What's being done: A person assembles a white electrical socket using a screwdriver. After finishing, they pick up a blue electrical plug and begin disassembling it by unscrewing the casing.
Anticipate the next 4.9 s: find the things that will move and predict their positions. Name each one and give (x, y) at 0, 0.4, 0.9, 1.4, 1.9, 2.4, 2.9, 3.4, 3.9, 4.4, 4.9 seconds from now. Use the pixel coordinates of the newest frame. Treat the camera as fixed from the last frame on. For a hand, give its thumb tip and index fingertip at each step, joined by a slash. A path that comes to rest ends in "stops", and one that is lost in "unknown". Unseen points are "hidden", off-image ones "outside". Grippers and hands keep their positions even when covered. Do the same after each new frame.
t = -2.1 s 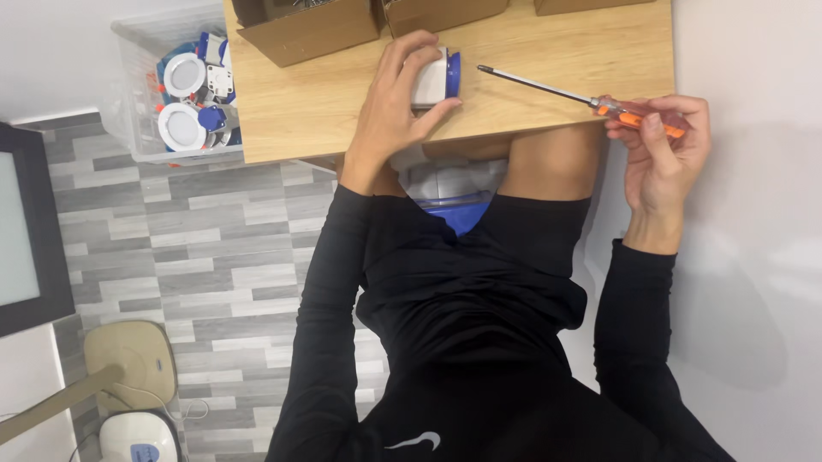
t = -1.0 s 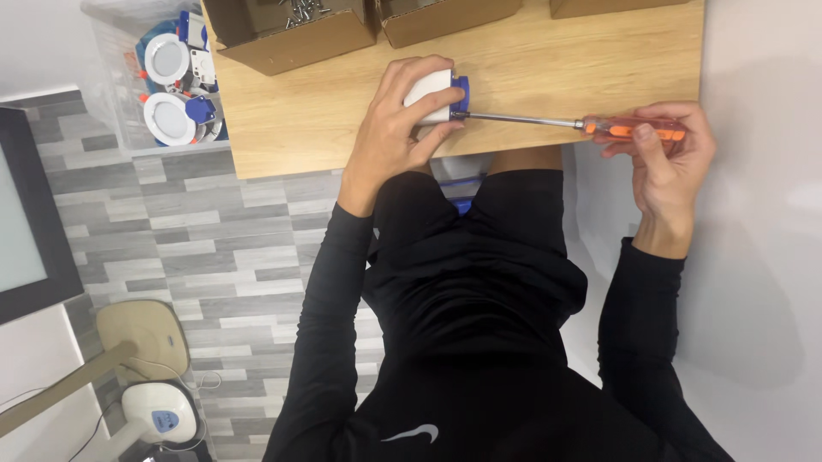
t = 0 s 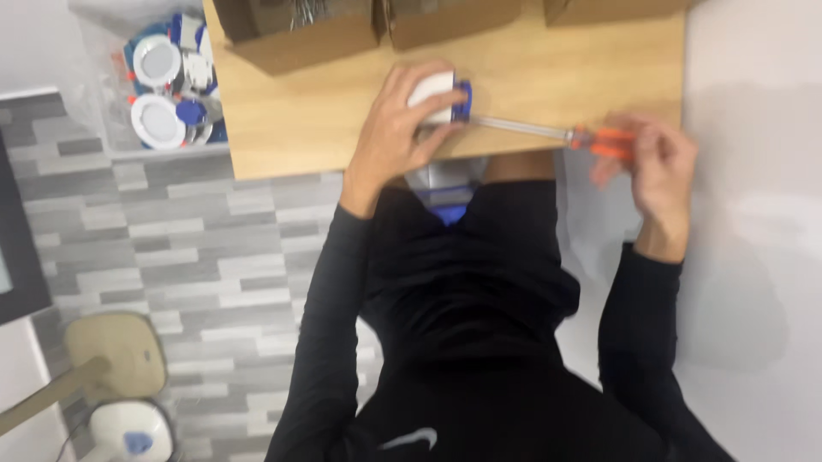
orange-handled screwdriver: (569, 135) (570, 138) (575, 135) (575, 133) (572, 124) (577, 125) (578, 125) (575, 129) (575, 124) (591, 125) (595, 107)
white socket housing: (433, 98) (427, 100) (427, 86) (426, 83) (427, 84) (428, 84) (429, 84) (428, 87) (427, 89) (425, 83) (424, 82)
blue flip-lid socket insert: (462, 100) (456, 101) (456, 82) (457, 79) (458, 79) (460, 80) (461, 81) (459, 83) (459, 84) (451, 74) (454, 80)
left hand: (463, 122)/(463, 97) (461, 127)/(458, 100) (458, 109)/(459, 89) (458, 107)/(463, 83) (456, 106)/(463, 84) (458, 106)/(464, 85) (456, 106)/(464, 82) (448, 110)/(462, 87) (452, 108)/(460, 88) (459, 96)/(456, 93) outside
right hand: (647, 127)/(615, 124) (611, 148)/(626, 138) (626, 123)/(625, 123) (631, 103)/(620, 123) (640, 109)/(618, 101) (616, 131)/(641, 110) (620, 123)/(635, 113) (626, 107)/(632, 103) (624, 113)/(620, 110) (643, 130)/(647, 120) (630, 131)/(653, 111)

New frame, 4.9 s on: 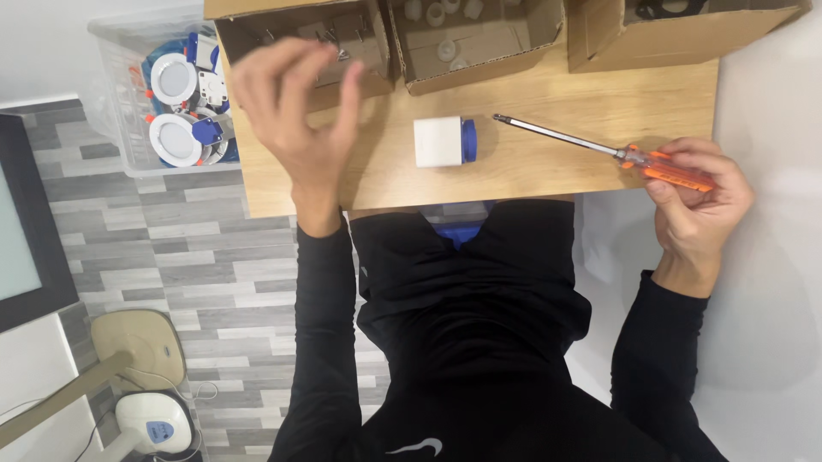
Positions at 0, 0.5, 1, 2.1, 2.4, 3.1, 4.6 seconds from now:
orange-handled screwdriver: (615, 153) (609, 159) (607, 158) (592, 177) stops
left hand: (355, 57)/(329, 52) (480, 167)/(454, 121) (481, 157)/(468, 137) (478, 157)/(481, 139) stops
right hand: (652, 181)/(677, 161) (689, 159)/(695, 152) (685, 154)/(688, 151) (656, 157)/(650, 201) (636, 178)/(650, 158) (637, 174)/(647, 160) (637, 162)/(637, 160)

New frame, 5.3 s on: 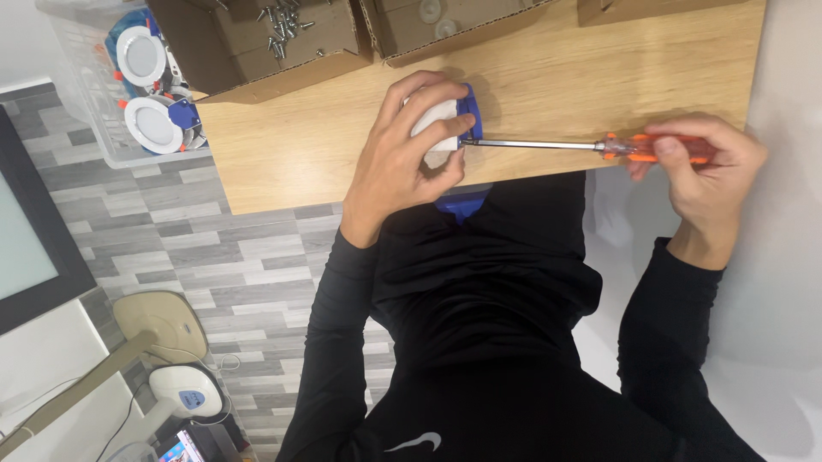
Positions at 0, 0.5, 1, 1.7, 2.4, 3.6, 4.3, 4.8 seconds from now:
orange-handled screwdriver: (598, 146) (599, 143) (598, 145) (601, 143) (605, 143) (605, 147) (617, 151) (632, 158)
left hand: (458, 142)/(470, 125) (457, 144)/(468, 131) (452, 145)/(467, 133) (452, 145)/(467, 133) (455, 145)/(466, 133) (459, 143)/(467, 135) (471, 138)/(468, 131) (484, 147)/(481, 138)
right hand: (658, 132)/(650, 131) (645, 160)/(658, 116) (637, 155)/(666, 138) (642, 154)/(670, 139) (658, 153)/(659, 123) (639, 159)/(656, 159) (670, 155)/(676, 144) (693, 158)/(700, 143)

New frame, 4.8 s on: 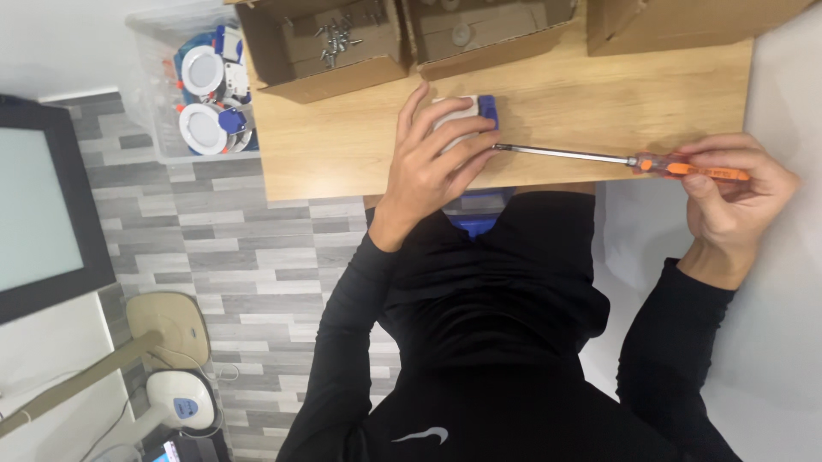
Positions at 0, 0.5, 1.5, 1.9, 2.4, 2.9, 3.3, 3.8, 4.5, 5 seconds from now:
orange-handled screwdriver: (629, 160) (640, 132) (574, 130) (578, 134) (607, 155) (586, 103) (586, 103) (586, 103) (540, 85) (576, 89)
white socket housing: (456, 115) (452, 134) (471, 123) stops
blue flip-lid socket insert: (487, 112) (484, 133) (504, 107) (503, 106) (566, 127) (696, 125) (674, 168) hidden hidden hidden
left hand: (499, 147)/(497, 137) (362, 26)/(348, 8) (513, 157)/(521, 96) (508, 130)/(513, 91) (597, 164)/(624, 119) (718, 178)/(732, 133) (708, 216)/(715, 171) unknown
right hand: (689, 172)/(696, 161) (704, 137)/(717, 128) (627, 114)/(640, 106) (623, 125)/(629, 120) (627, 119)/(638, 91) (690, 137)/(728, 100) (666, 190)/(710, 144) outside/(817, 5) (546, 102)/(546, 94) (601, 110)/(596, 96)

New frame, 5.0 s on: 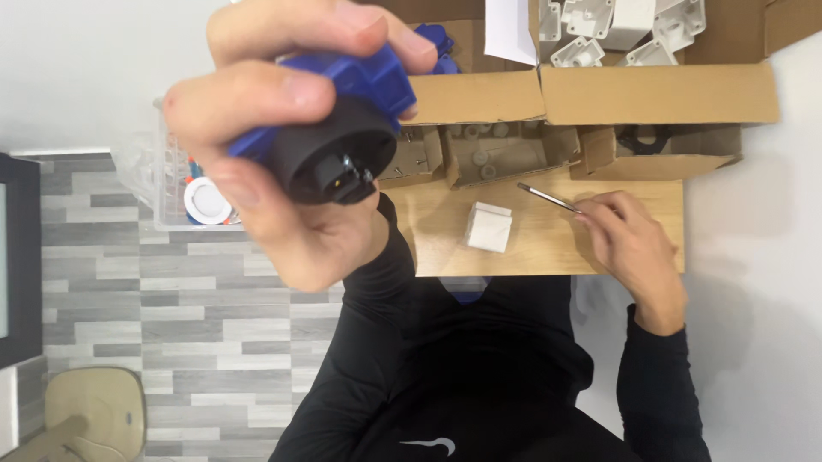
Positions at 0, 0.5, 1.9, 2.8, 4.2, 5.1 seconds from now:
orange-handled screwdriver: (575, 210) (730, 140) (618, 103) outside (687, 128) (622, 133)
blue flip-lid socket insert: (331, 126) (562, 105) (500, 72) (595, 75) (572, 76) (544, 90)
left hand: (219, 154)/(306, 92) (500, 100)/(579, 68) (528, 38)/(558, 43) (596, 25)/(607, 39) (557, 47)/(584, 42) (571, 60)/(581, 64)
right hand: (582, 220)/(579, 209) (710, 114)/(698, 132) (655, 83)/(611, 109) (762, 83)/(645, 109) (706, 89)/(615, 117) (638, 126)/(585, 122)

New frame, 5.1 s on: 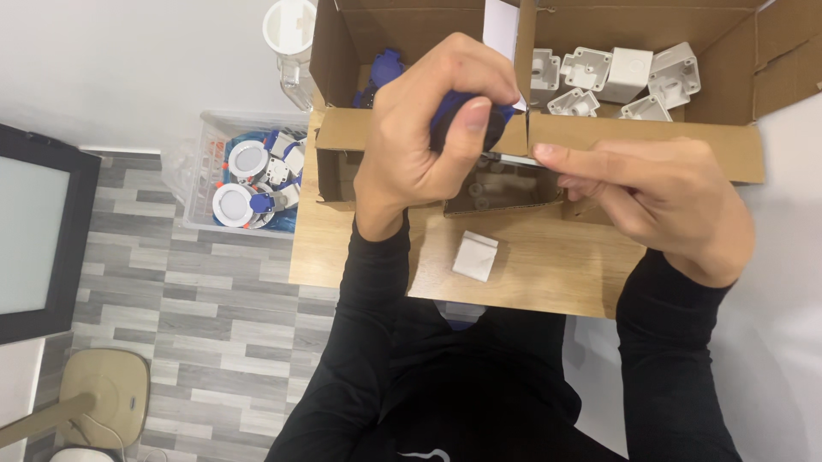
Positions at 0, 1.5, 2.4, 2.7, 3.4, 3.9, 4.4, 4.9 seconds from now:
orange-handled screwdriver: (539, 162) (569, 140) (583, 134) (577, 128) (653, 115) (654, 152) (646, 200) (636, 208)
blue flip-lid socket insert: (470, 121) (492, 109) (498, 112) (494, 109) (496, 71) (544, 94) (571, 105) (572, 139)
left hand: (482, 97)/(507, 102) (478, 72)/(511, 81) (481, 80)/(518, 87) (480, 82)/(510, 78) (520, 123)/(481, 22) (569, 143)/(537, 24) (584, 167)/(613, 37) (564, 123)/(609, 49)
right hand: (602, 165)/(544, 156) (619, 113)/(576, 129) (665, 107)/(589, 126) (597, 105)/(583, 118) (654, 102)/(663, 86) (629, 154)/(652, 112) (566, 161)/(629, 106) (544, 184)/(608, 122)

